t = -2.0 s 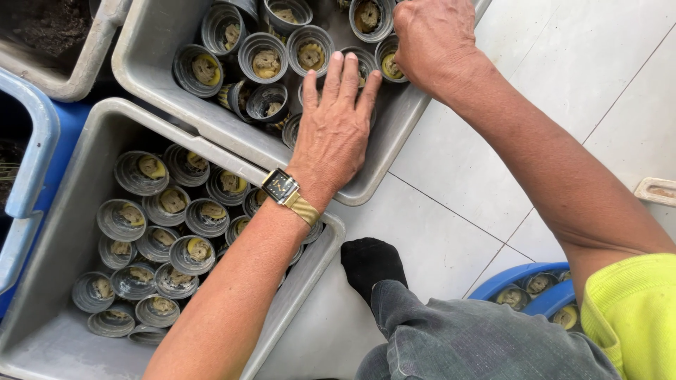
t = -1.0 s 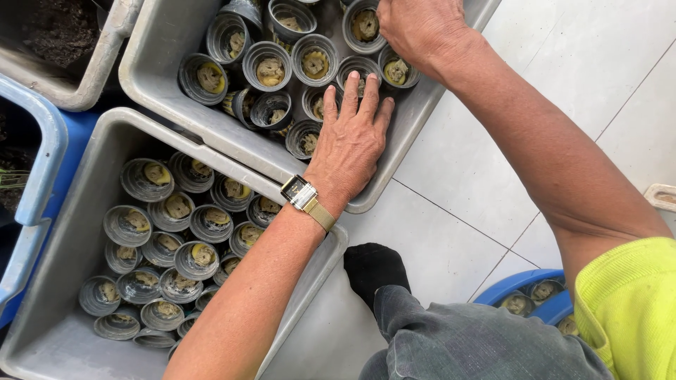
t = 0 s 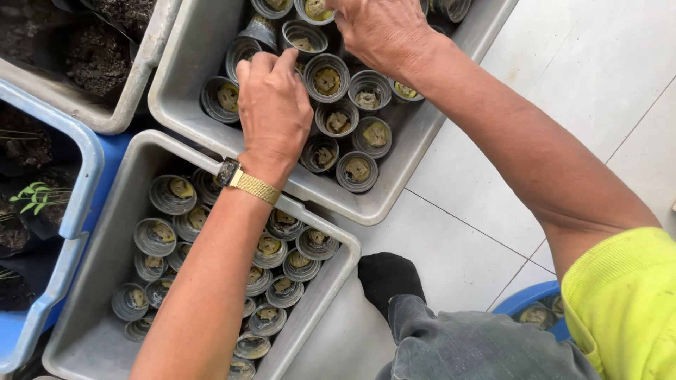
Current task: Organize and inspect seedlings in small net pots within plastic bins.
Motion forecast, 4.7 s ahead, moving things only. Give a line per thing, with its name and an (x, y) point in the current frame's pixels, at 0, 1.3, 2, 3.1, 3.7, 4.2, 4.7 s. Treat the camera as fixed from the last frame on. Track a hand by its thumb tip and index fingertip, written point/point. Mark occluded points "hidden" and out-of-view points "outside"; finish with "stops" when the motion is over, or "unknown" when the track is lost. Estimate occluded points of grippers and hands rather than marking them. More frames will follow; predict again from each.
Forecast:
grey net pot with yellow plug: (316, 6) (315, 2) (315, 2) (311, 7) (304, 38) (313, 45) (313, 49)
left hand: (300, 77)/(295, 54) (315, 72)/(312, 40) (293, 57)/(298, 13) (283, 42)/(281, 41) (299, 75)/(303, 52) (305, 98)/(309, 59) (244, 58)/(240, 44)
right hand: (340, 12)/(333, 7) (377, 16)/(376, 20) (361, 45)/(371, 39) (350, 15)/(337, 6) (364, 20)/(363, 19) (374, 34)/(362, 21) (341, 30)/(325, 24)

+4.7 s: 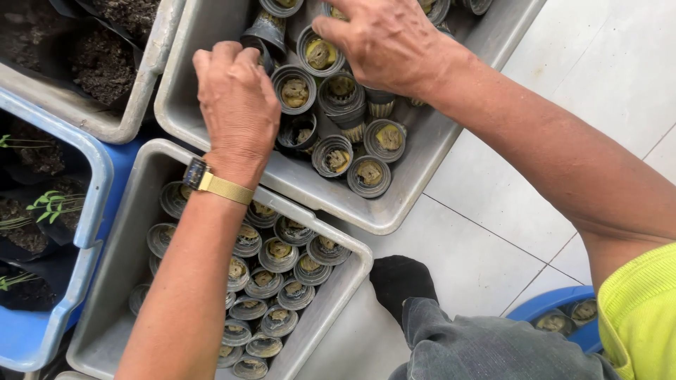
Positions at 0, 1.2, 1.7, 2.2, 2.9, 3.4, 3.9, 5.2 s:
grey net pot with yellow plug: (320, 52) (318, 52) (318, 52) (318, 52) (318, 52) (318, 52) (295, 91) (302, 97)
grey net pot with yellow plug: (338, 11) hidden hidden hidden hidden (322, 49) stops
grey net pot with yellow plug: (293, 90) (293, 90) (293, 90) (293, 90) (293, 90) (296, 117) (298, 140) (303, 140)
left hand: (257, 65)/(254, 53) (252, 23)/(244, 21) (247, 21)/outside (248, 24)/outside (256, 68)/(232, 9) (259, 91)/(265, 76) (281, 117)/(288, 102) (254, 112)/(256, 105)

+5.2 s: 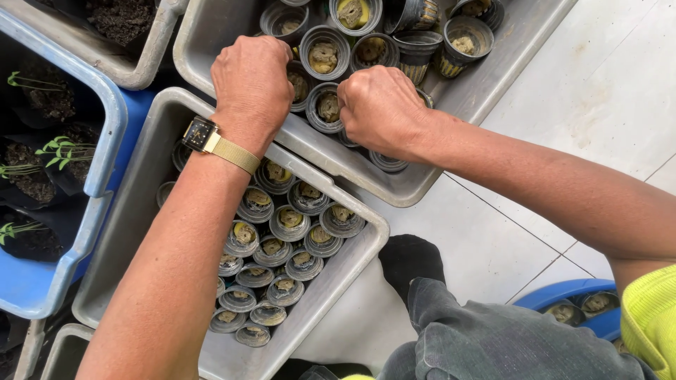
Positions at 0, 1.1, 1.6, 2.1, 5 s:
grey net pot with yellow plug: (355, 13) hidden hidden hidden (343, 35)
grey net pot with yellow plug: hidden outside (284, 15) (275, 41) (275, 41)
left hand: (279, 73)/(282, 66) (286, 40)/(283, 36) (275, 49)/(282, 41) (246, 38)/(249, 40) (287, 123)/(273, 89)
right hand: (355, 104)/(354, 111) (344, 4)/outside unknown

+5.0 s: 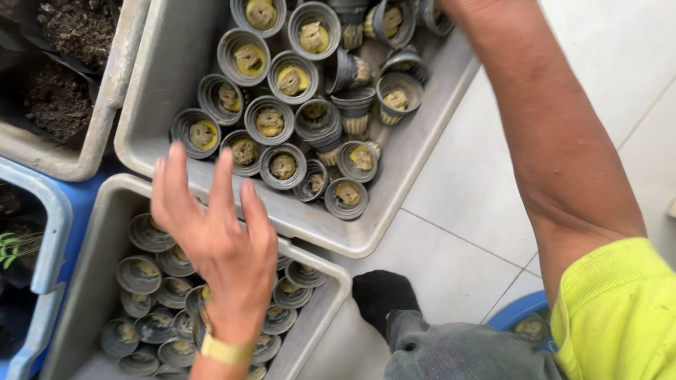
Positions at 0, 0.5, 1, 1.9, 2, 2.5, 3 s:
left hand: (245, 185)/(228, 158) (198, 336)/(186, 310) (163, 297)/(135, 279) (271, 198)/(257, 175) (274, 153)/(255, 127) (277, 122)/(249, 97) (279, 125)/(254, 99)

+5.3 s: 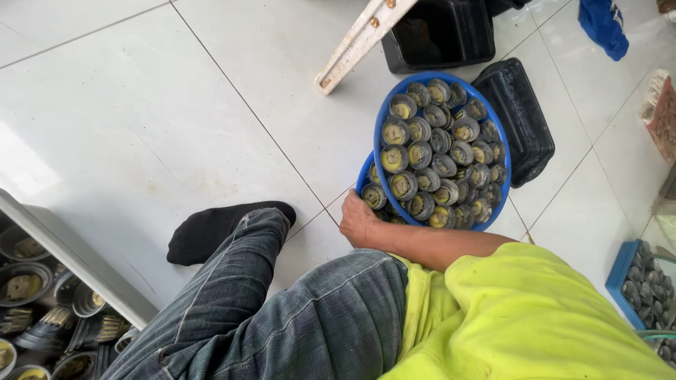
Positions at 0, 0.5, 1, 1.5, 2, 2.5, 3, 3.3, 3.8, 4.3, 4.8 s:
grey net pot with yellow plug: hidden hidden hidden (75, 137) (75, 137) hidden hidden hidden (31, 246) (25, 254) (32, 242)
round blue basket of net pots: (396, 201) (414, 157) (431, 142) hidden hidden hidden hidden hidden hidden hidden hidden
right hand: (353, 236)/(355, 223) (371, 169)/(369, 152) (370, 150)/(370, 143) (120, 40)/(111, 8) outside outside outside (13, 246)/(1, 259) (18, 243)/(15, 237) (26, 247)/(18, 239) (50, 228)/(46, 224)

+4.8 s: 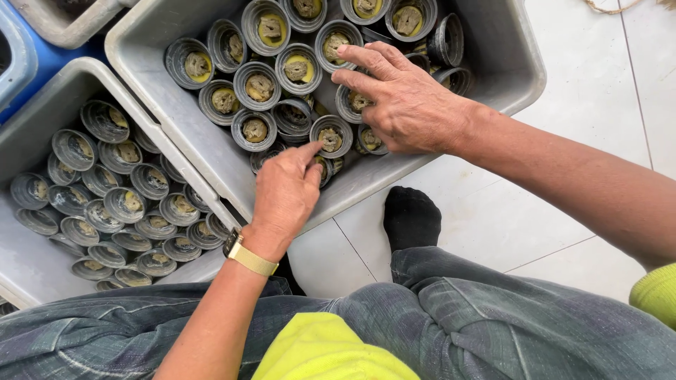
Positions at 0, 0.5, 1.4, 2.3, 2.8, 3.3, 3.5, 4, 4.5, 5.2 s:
grey net pot with brown plug: (331, 136) (336, 140) (350, 105) (347, 93) (344, 92) (355, 93) (355, 93) hidden hidden hidden
grey net pot with yellow plug: (355, 101) (353, 106) (404, 82) (402, 66) (396, 71) (391, 73) (395, 80) (394, 79) (403, 79) (403, 79)
grey net pot with brown plug: (454, 82) (454, 82) (454, 82) (404, 111) (408, 120) stops
left hand: (318, 164)/(321, 144) (329, 159)/(325, 151) (345, 139)/(344, 136) (358, 149)/(351, 116) (357, 145)/(384, 115) (361, 134)/(377, 105) (355, 74)/(362, 50) (360, 56)/(363, 52) (363, 78)/(363, 73) (380, 83)/(374, 84)
right hand: (381, 124)/(385, 120) (373, 126)/(378, 124) (429, 57)/(425, 57) (422, 96)/(418, 88) (401, 97)/(413, 84) (395, 67)/(391, 35) (409, 77)/(386, 50) (406, 65)/(401, 60) (416, 65)/(409, 53) (428, 60)/(421, 49)

